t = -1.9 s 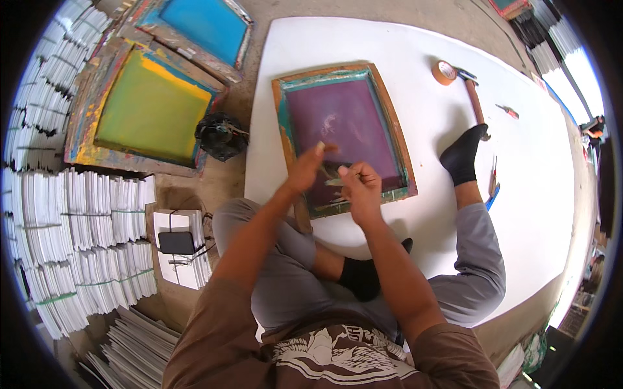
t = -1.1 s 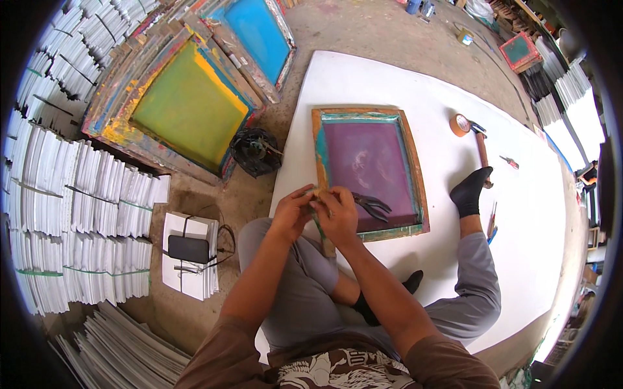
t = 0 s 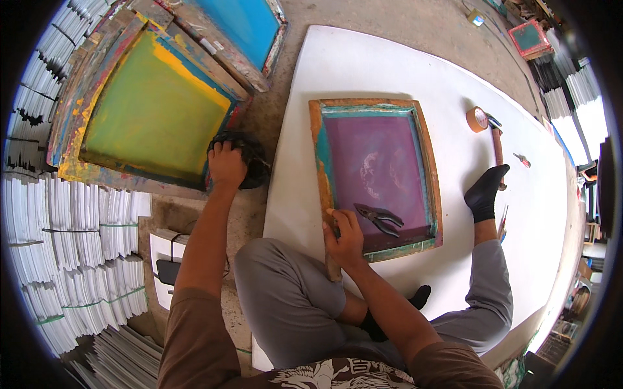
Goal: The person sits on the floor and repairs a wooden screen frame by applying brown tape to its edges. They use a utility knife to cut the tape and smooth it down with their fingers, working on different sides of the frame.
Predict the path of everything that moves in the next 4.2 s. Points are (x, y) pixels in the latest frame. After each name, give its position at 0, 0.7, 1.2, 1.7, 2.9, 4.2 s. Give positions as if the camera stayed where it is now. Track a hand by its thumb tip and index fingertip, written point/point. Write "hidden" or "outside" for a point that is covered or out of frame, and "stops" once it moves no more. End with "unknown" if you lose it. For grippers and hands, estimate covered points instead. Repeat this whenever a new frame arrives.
black pliers: (379, 218) (379, 218) (379, 218) (379, 218) (449, 219) (456, 246)
left hand: (242, 158)/(235, 155) (319, 167)/(310, 143) (317, 170)/(309, 146) (317, 183)/(306, 162) (323, 207)/(299, 173) (329, 217)/(306, 195)
right hand: (327, 225)/(333, 211) (327, 229)/(331, 216) (327, 229)/(333, 216) (354, 237)/(356, 226) (435, 223)/(448, 218) (420, 244)/(426, 237)

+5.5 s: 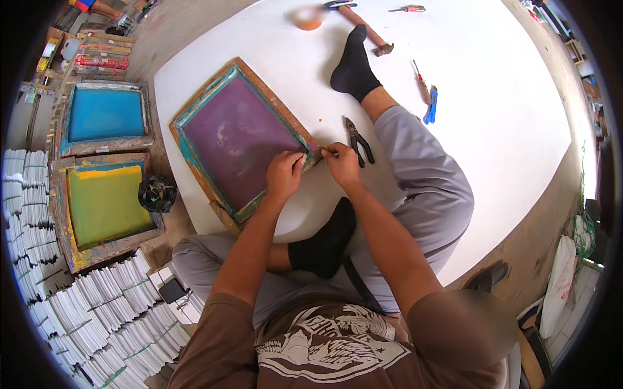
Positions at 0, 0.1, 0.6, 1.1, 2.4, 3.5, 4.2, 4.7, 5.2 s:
long strip of green-stained tape: (255, 203) (255, 203) (255, 203) (260, 203) (290, 160) (238, 202) (239, 215) (222, 226) (231, 236)
left hand: (303, 158)/(301, 154) (303, 160)/(301, 155) (309, 166)/(307, 163) (308, 163)/(307, 162) (291, 155)/(288, 157) (221, 190)/(230, 191) (239, 205)/(233, 212) (224, 204)/(230, 216) (278, 228)/(272, 228)
right hand: (323, 151)/(329, 147) (322, 152)/(327, 148) (320, 153)/(324, 149) (322, 153)/(326, 149) (322, 154)/(325, 149) (307, 154)/(321, 136) (300, 158)/(309, 136) (303, 155)/(313, 133) (288, 168)/(295, 151)

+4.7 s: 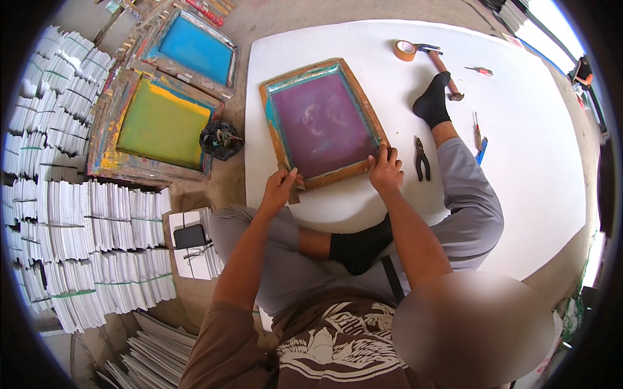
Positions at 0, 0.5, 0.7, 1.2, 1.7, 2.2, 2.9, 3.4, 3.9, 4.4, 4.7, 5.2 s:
long strip of green-stained tape: (296, 182) (305, 196) (308, 187) (304, 216) (302, 223) (328, 212) (280, 167) (230, 160) (220, 135) hidden hidden hidden
left hand: (294, 170)/(293, 183) (331, 211)/(326, 208) (336, 219)/(329, 213) (281, 163)/(272, 164) (284, 158)/(276, 158) (294, 157)/(282, 151) (279, 170)/(287, 167) (215, 153)/(228, 152) (219, 140)/(217, 140) (229, 144)/(227, 144) (231, 147)/(223, 141) (236, 137)/(229, 133)
right hand: (371, 158)/(384, 143) (356, 163)/(367, 152) (310, 195)/(317, 184) (307, 189)/(310, 185) (303, 199)/(310, 203) (342, 167)/(338, 181) (285, 174)/(283, 166) (276, 176)/(282, 158) (287, 182)/(293, 165) (285, 183)/(288, 169) (283, 183)/(284, 170) (312, 182)/(315, 171)

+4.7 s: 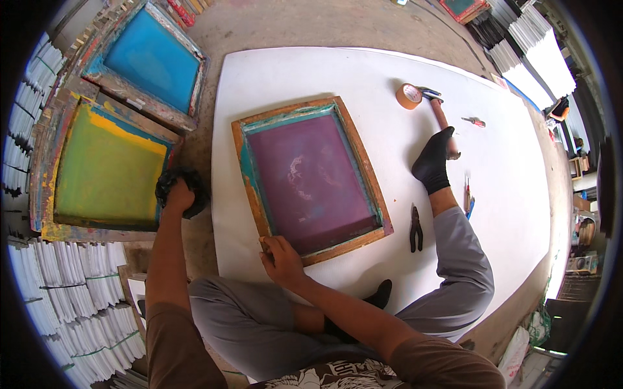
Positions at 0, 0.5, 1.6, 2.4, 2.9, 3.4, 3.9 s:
wooden screen frame with purple mesh: (309, 181) (311, 182) (318, 192) stops
left hand: (192, 189)/(182, 179) (202, 191)/(192, 182) (276, 220)/(266, 228) (277, 229)/(268, 235) (281, 227)/(272, 234) (285, 226)/(271, 222) (283, 225)/(272, 231)
right hand: (264, 254)/(265, 239) (299, 253)/(302, 242) (328, 257)/(334, 240) (327, 206)/(327, 201) (317, 206)/(317, 198) (234, 228)/(235, 221) (320, 235)/(320, 227)

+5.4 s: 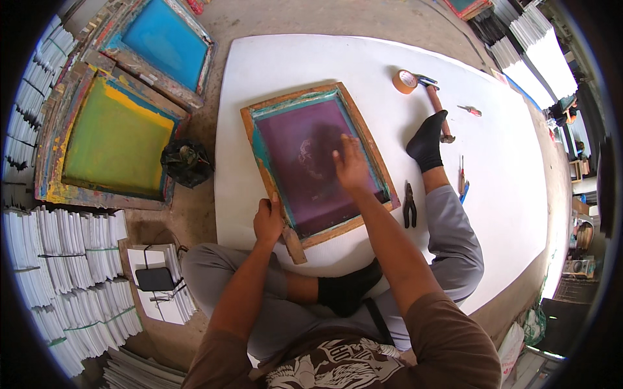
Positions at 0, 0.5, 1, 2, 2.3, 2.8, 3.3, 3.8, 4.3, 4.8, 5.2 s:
wooden screen frame with purple mesh: (317, 163) (296, 150) (286, 138) (279, 145) (269, 154) (276, 160) (282, 135) (224, 117) (211, 117) (207, 117) (207, 109)
left hand: (277, 196)/(273, 205) (260, 171)/(247, 176) (263, 137)/(244, 134) (242, 149)/(237, 146) (215, 156)/(220, 154) (214, 171)/(223, 169) (218, 168)/(228, 169) (231, 168)/(241, 168) (239, 161)/(251, 161) (241, 159)/(254, 165) (235, 157)/(244, 162)
right hand: (332, 157)/(343, 137) (351, 165)/(360, 157) (316, 197)/(326, 188) (318, 207)/(322, 203) (326, 209)/(329, 205) (350, 185)/(355, 172) (354, 145)/(362, 128) (223, 126)/(228, 86) (184, 134)/(184, 95) (172, 138)/(171, 102) (171, 101)/(181, 85)

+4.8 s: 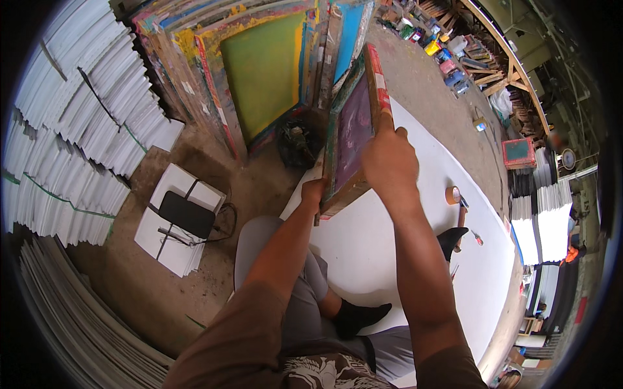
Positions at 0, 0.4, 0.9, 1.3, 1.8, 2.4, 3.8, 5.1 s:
wooden screen frame with purple mesh: (355, 131) (367, 129) (376, 129) (379, 139) (382, 128) (383, 127) (397, 130) (388, 213)
left hand: (327, 173)/(329, 184) (329, 169)/(328, 177) (337, 176)/(335, 182) (334, 176)/(330, 180) (306, 146)/(318, 160) (313, 146)/(324, 156) (318, 150)/(334, 150) (362, 235)/(349, 201)
right hand: (379, 139)/(390, 115) (410, 125)/(411, 118) (414, 138)/(422, 122) (420, 166)/(434, 143) (438, 142)/(446, 124) (445, 138)/(458, 122) (471, 160)/(484, 142) (406, 274)/(414, 268)

